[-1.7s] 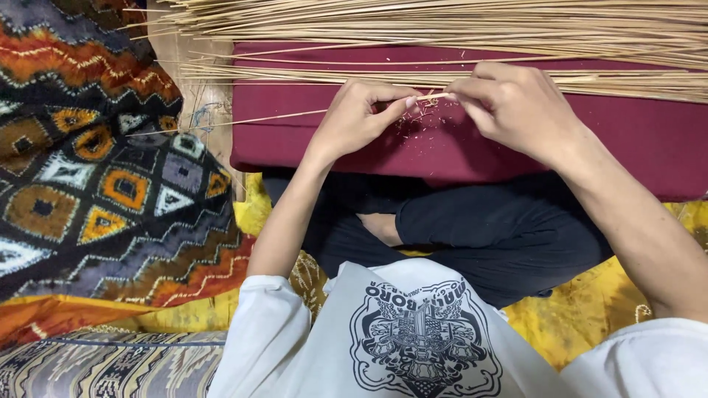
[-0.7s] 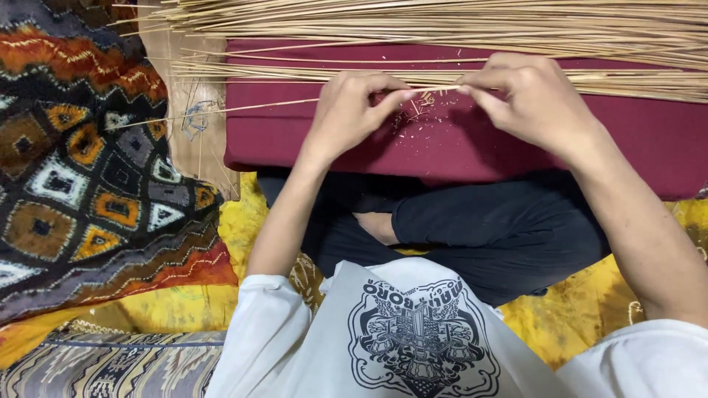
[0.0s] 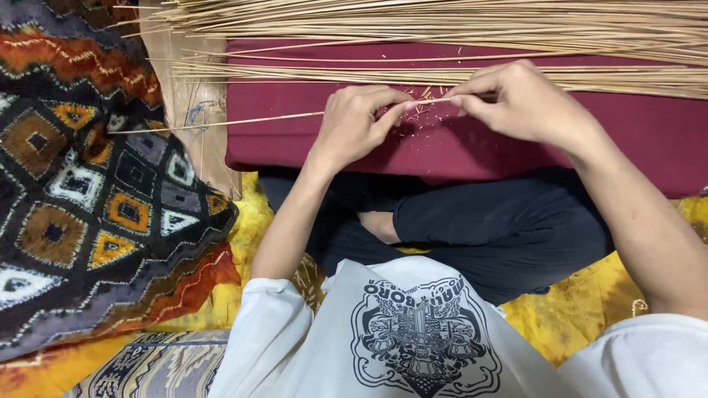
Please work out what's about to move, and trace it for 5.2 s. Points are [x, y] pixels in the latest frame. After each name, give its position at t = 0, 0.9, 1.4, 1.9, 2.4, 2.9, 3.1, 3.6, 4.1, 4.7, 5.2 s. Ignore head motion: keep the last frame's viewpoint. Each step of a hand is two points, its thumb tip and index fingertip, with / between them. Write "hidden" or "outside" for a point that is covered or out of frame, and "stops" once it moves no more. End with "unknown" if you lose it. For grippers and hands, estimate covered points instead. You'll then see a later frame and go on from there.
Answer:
thin straw-colored reed strip: [418, 102] [402, 109] [397, 108] [389, 109] [390, 107] [393, 101] [390, 102] [394, 101] [396, 97] [398, 98] [393, 102]
left hand: [409, 104]/[409, 101] [426, 107]/[428, 101] [420, 107]/[424, 99] [422, 106]/[422, 100] [421, 107]/[425, 95] [411, 103]/[411, 96] [407, 102]/[409, 96] [421, 103]/[425, 92] [426, 99]/[427, 87] [399, 104]/[408, 92] [405, 106]/[416, 94]
right hand: [462, 101]/[450, 95] [468, 105]/[452, 102] [471, 102]/[459, 99] [461, 102]/[449, 104] [462, 97]/[455, 98] [476, 95]/[470, 95] [478, 92]/[469, 94] [456, 96]/[451, 98] [458, 91]/[452, 93] [457, 96]/[448, 99] [447, 98]/[441, 100]

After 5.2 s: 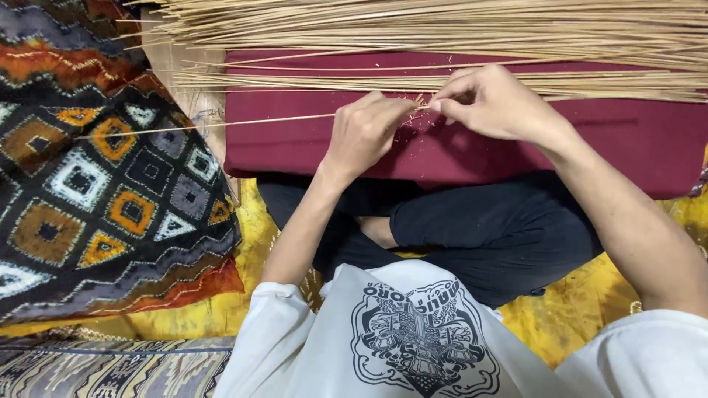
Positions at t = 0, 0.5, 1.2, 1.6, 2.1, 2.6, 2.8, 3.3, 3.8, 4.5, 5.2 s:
thin straw-colored reed strip: [387, 109] [374, 104] [380, 102] [384, 98] [382, 102] [383, 113] [384, 112] [412, 109] stops
left hand: [399, 114]/[410, 102] [395, 105]/[404, 95] [394, 105]/[399, 97] [374, 96]/[388, 88] [403, 100]/[404, 107] [393, 114]/[397, 114] [405, 111]/[407, 116] [392, 114]/[398, 114] [393, 110]/[399, 109] [393, 112]/[399, 106] [400, 111]/[403, 106]
right hand: [439, 105]/[434, 107] [447, 99]/[439, 98] [450, 96]/[441, 95] [446, 96]/[439, 92] [443, 103]/[428, 101] [451, 117]/[436, 112] [448, 118]/[430, 112] [450, 113]/[434, 111] [440, 110]/[426, 110] [434, 106]/[429, 102] [440, 108]/[430, 102]

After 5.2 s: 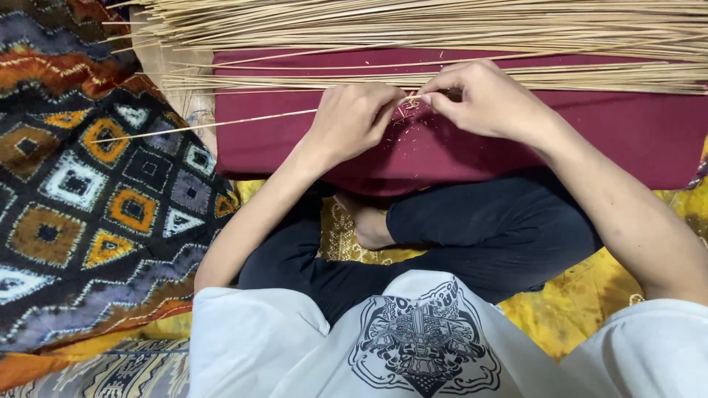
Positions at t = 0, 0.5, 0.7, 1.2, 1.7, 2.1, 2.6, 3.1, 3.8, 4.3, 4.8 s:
thin straw-colored reed strip: [400, 99] [408, 94] [407, 92] [410, 94] [375, 102] [396, 94] [417, 92] [459, 95] [491, 94] [536, 124] [550, 106]
left hand: [392, 102]/[395, 97] [391, 98]/[390, 95] [385, 99]/[388, 96] [392, 99]/[391, 99] [392, 99]/[387, 102] [386, 93]/[384, 92] [381, 96]/[384, 87] [386, 95]/[386, 89] [386, 96]/[389, 92] [395, 113]/[400, 114] [382, 98]/[389, 96]
right hand: [432, 99]/[422, 93] [440, 96]/[431, 89] [446, 90]/[435, 86] [438, 91]/[433, 86] [426, 98]/[421, 96] [438, 94]/[434, 91] [437, 96]/[432, 92] [434, 100]/[427, 94] [439, 98]/[429, 94] [429, 119]/[426, 128] [443, 104]/[430, 105]

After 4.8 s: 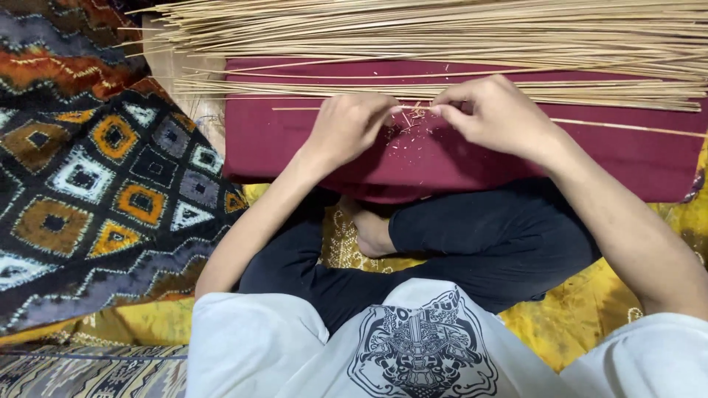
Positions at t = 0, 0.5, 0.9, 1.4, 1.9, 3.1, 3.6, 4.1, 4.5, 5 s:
thin straw-colored reed strip: [553, 119] [541, 102] [548, 115] [530, 97] stops
left hand: [388, 108]/[396, 106] [392, 110]/[391, 112] [395, 114]/[396, 112] [396, 102]/[396, 98] [385, 104]/[389, 102] [404, 107]/[412, 102] [399, 104]/[406, 98] [401, 106]/[404, 104] [397, 112]/[411, 103] [401, 107]/[407, 112]
right hand: [448, 116]/[435, 116] [460, 109]/[451, 100] [445, 117]/[432, 110] [439, 103]/[431, 99] [447, 103]/[437, 99] [434, 105]/[430, 99] [429, 102]/[429, 96] [425, 107]/[423, 103] [434, 105]/[427, 103] [433, 108]/[430, 105]

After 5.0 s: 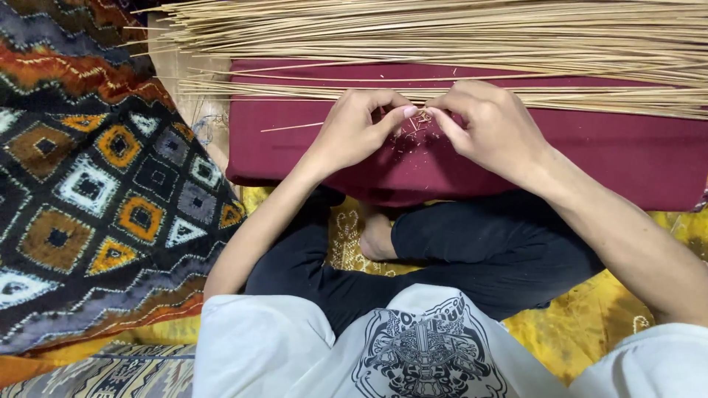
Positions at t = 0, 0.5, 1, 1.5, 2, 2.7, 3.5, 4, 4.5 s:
thin straw-colored reed strip: [535, 103] [530, 108] [527, 106] [523, 106] [524, 106] [531, 109] [535, 119] [537, 112] [538, 121]
right hand: [439, 114]/[436, 111] [435, 116]/[428, 111] [429, 117]/[423, 111] [425, 116]/[423, 114] [429, 118]/[424, 112] [433, 120]/[423, 115] [430, 118]/[428, 127] [434, 116]/[425, 112] [429, 124]/[420, 119]

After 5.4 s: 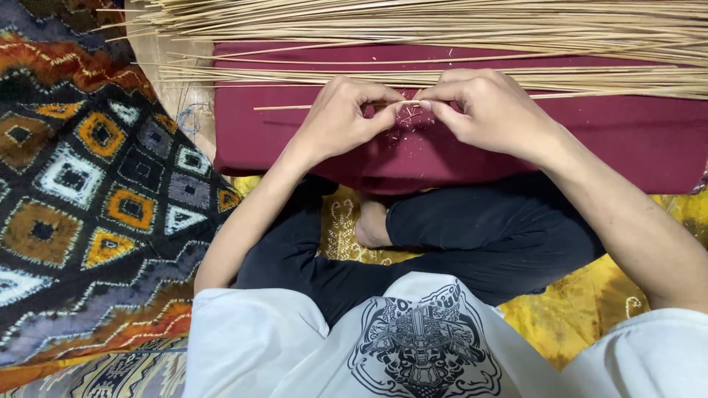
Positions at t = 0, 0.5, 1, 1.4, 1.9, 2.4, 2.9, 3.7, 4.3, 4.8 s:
thin straw-colored reed strip: [535, 96] [531, 73] [530, 75] [529, 78] [523, 85] [526, 86] [527, 84] [523, 77] [534, 79] [527, 78]
right hand: [435, 106]/[422, 102] [434, 95]/[432, 94] [429, 99]/[424, 97] [434, 95]/[428, 86] [441, 100]/[426, 93] [440, 97]/[436, 93] [437, 100]/[432, 93] [447, 95]/[443, 89] [440, 97]/[436, 91] [436, 97]/[434, 93]

